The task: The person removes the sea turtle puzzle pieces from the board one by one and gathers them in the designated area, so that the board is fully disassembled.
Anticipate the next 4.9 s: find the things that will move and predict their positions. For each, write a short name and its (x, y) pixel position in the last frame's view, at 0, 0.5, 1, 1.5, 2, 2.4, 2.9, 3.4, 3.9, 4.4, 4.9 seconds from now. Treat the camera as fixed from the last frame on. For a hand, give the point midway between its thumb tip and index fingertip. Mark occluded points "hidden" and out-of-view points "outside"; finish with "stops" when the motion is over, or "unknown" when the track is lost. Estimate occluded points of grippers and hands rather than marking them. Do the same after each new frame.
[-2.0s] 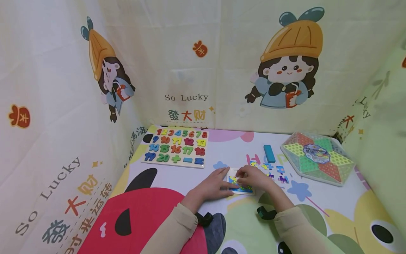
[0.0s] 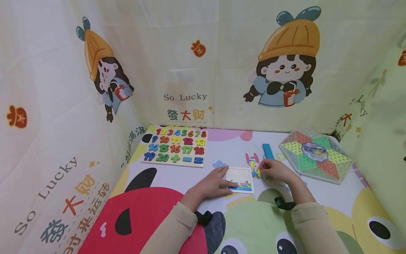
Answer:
pink, green and blue corner puzzle piece: (247, 186) (247, 186) (246, 187) (246, 187) (246, 187) (247, 187) (261, 182) (285, 187) (289, 190) stops
right hand: (261, 172) (259, 175) (247, 186) (248, 187) (248, 186) (249, 183) (264, 178) (288, 182) (290, 186) (286, 183) (259, 180)

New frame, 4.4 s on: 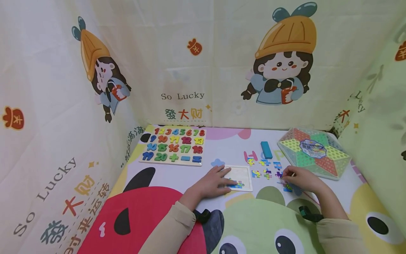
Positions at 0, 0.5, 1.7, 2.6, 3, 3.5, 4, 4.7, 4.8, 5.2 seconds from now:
green and blue edge puzzle piece: (239, 185) (239, 185) (237, 185) (238, 184) (244, 183) (265, 182) (271, 185) stops
right hand: (284, 180) (257, 178) (240, 186) (240, 183) (247, 180) (268, 180) (273, 183) (269, 181) (266, 180) (246, 180)

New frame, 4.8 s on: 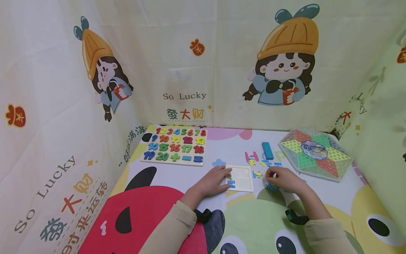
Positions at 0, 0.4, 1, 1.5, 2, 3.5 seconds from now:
blue corner puzzle piece: (232, 184) (232, 184) (231, 184) (232, 184) (232, 184) (254, 181)
right hand: (267, 181) (247, 181) (232, 182) (231, 184) (231, 183) (255, 176)

